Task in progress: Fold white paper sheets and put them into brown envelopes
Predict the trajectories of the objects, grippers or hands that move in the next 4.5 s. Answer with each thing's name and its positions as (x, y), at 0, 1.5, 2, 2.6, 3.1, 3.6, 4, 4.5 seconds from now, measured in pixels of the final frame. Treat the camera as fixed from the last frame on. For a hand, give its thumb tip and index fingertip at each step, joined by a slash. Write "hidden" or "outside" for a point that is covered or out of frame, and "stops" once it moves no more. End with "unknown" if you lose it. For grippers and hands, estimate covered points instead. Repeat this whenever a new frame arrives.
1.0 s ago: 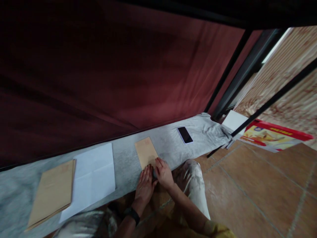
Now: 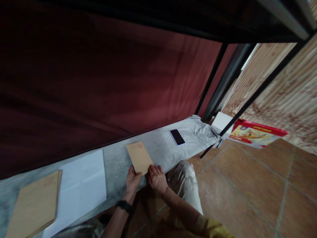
brown envelope: (140, 157) (165, 142) stops
left hand: (142, 169)/(140, 162) (166, 153)/(163, 154) (166, 152)/(163, 152) (167, 153)/(164, 153) (167, 153)/(164, 153) (167, 152)/(164, 152) (166, 154)/(164, 153) (163, 154)/(163, 152)
right hand: (149, 177)/(148, 168) (172, 148)/(173, 150) (172, 148)/(172, 151) (172, 152)/(170, 152) (172, 153)/(169, 149) (175, 150)/(173, 150) (173, 151)/(171, 148) (172, 153)/(170, 151)

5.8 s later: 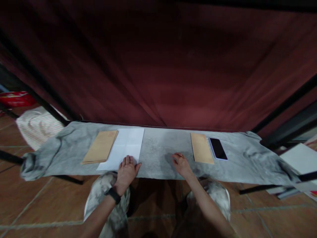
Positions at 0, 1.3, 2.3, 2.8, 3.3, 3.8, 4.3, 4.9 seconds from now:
white paper sheet: (126, 147) (126, 148) (152, 154) (167, 155) stops
left hand: (138, 164)/(131, 158) (130, 159)/(130, 163) (166, 169)/(169, 168) (154, 155)/(153, 151) (154, 153)/(153, 148) (163, 156)/(164, 149) (163, 156)/(159, 147) (176, 148)/(177, 143)
right hand: (174, 161)/(171, 158) (163, 161)/(158, 162) (169, 150)/(168, 151) (179, 150)/(179, 150) (181, 150)/(181, 145) (176, 150)/(176, 143) (173, 153)/(175, 147) (174, 154)/(176, 147)

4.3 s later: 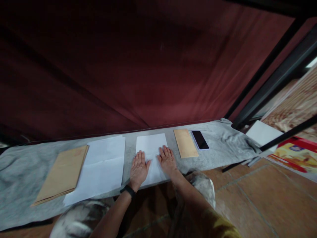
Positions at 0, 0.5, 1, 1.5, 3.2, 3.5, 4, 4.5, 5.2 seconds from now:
white paper sheet: (153, 157) (152, 157) (151, 158) (153, 156) (153, 157) (155, 136) (155, 143) (152, 158) (152, 155)
left hand: (149, 162)/(143, 153) (161, 150)/(161, 144) (147, 148)/(142, 141) (152, 164)/(151, 155) (140, 150)/(137, 150) (138, 133)/(135, 135) (137, 154)/(141, 148) (134, 172)/(143, 165) (138, 170)/(140, 164)
right hand: (158, 157)/(160, 149) (160, 157)/(161, 149) (160, 156)/(161, 148) (160, 156)/(161, 148) (162, 144)/(164, 146) (169, 130)/(169, 133) (172, 145)/(169, 142) (174, 162)/(164, 160) (170, 159)/(163, 157)

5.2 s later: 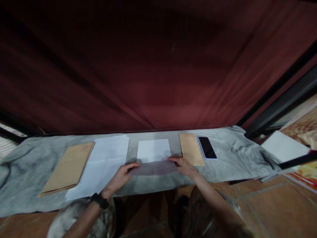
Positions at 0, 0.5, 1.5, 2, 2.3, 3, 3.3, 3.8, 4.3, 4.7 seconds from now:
white paper sheet: (154, 159) (153, 149) (155, 152) (154, 152) (154, 152) (154, 151) stops
left hand: (138, 174)/(141, 167) (141, 158)/(137, 162) (140, 157)/(139, 161) (140, 157)/(139, 160) (139, 156)/(137, 152) (153, 156)/(150, 147) (149, 158)/(142, 150) (145, 160)/(140, 152) (142, 155)/(140, 149) (154, 164)/(157, 154)
right hand: (172, 166)/(166, 162) (170, 155)/(170, 158) (171, 155)/(172, 157) (158, 159)/(157, 150) (157, 160)/(156, 152) (158, 159)/(158, 151) (164, 155)/(166, 147) (170, 153)/(170, 149) (166, 154)/(167, 153) (163, 158)/(162, 158)

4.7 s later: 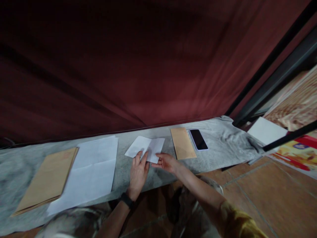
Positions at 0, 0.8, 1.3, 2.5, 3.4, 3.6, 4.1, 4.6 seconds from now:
left hand: (146, 163)/(148, 152) (136, 169)/(143, 158) (141, 170)/(146, 164) (138, 156)/(138, 160) (138, 155)/(139, 158) (138, 156)/(138, 160) (138, 150)/(138, 154) (138, 150)/(138, 153)
right hand: (155, 156)/(154, 155) (159, 158)/(161, 156) (164, 155)/(160, 154) (160, 153)/(159, 156) (160, 152)/(159, 153) (160, 152)/(159, 154) (159, 148)/(159, 150) (160, 149)/(160, 148)

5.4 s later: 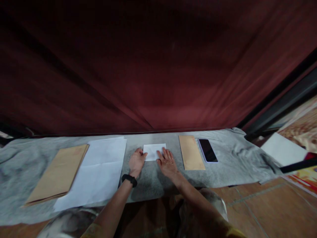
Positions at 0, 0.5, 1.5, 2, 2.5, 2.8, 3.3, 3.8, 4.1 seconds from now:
left hand: (145, 153)/(144, 154) (148, 154)/(149, 150) (154, 158)/(155, 150) (152, 158)/(148, 149) (154, 155)/(148, 147) (151, 158)/(145, 150) (151, 158)/(145, 150) (152, 158)/(145, 150) (153, 160)/(151, 151)
right hand: (158, 160)/(158, 152) (157, 161)/(158, 152) (157, 156)/(157, 149) (159, 156)/(161, 148) (159, 156)/(164, 147) (161, 156)/(167, 147) (161, 156)/(167, 148) (164, 158)/(168, 149) (162, 163)/(162, 153)

